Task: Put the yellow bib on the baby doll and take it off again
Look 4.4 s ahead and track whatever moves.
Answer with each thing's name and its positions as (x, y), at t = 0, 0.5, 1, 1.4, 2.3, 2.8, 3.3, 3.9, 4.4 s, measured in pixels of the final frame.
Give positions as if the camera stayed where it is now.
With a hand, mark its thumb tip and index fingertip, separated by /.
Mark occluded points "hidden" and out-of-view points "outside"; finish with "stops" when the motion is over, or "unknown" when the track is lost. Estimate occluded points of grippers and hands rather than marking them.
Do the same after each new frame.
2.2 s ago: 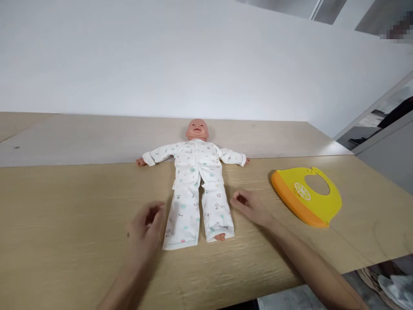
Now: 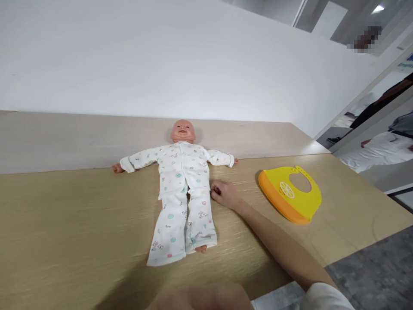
yellow bib with orange pocket: (289, 194) (289, 194) (289, 194) (290, 192) (290, 192) hidden hidden (171, 172) (183, 152)
right hand: (213, 193)/(213, 193) (222, 190)/(221, 191) (320, 190)/(325, 194) (308, 185)/(313, 192) (300, 165)/(308, 164) (302, 115)/(303, 91) (261, 142)/(244, 113) (218, 135)/(203, 88) (206, 124)/(201, 103)

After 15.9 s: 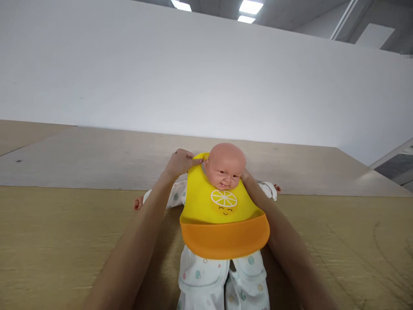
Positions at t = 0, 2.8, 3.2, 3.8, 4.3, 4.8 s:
yellow bib with orange pocket: (223, 210) (222, 210) (220, 206) (218, 202) stops
baby doll in white pajamas: (223, 241) (222, 239) (220, 237) (219, 233) stops
left hand: (205, 161)/(190, 166) (201, 160)/(209, 153) (204, 166)/(206, 161) (199, 171)/(205, 165) stops

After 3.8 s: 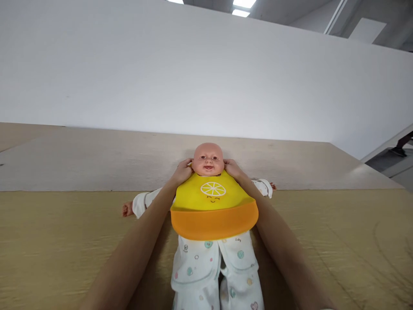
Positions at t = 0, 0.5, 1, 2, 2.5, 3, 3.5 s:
left hand: (193, 170)/(199, 164) (194, 170)/(198, 164) (193, 170)/(197, 164) (185, 181)/(186, 177) (177, 204)/(180, 202) (183, 224)/(180, 212) (183, 228)/(178, 211)
right hand: (220, 168)/(215, 167) (222, 167)/(221, 170) (221, 166)/(217, 166) (239, 181)/(235, 180) (253, 214)/(246, 205) (248, 225)/(244, 207) (248, 221)/(245, 204)

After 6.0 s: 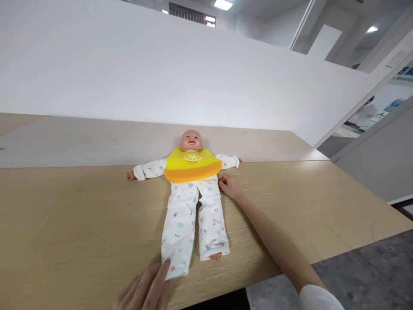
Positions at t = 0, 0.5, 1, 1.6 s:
right hand: (220, 182)/(218, 183) (221, 181)/(219, 182) (225, 175)/(223, 176) (204, 142)/(203, 144)

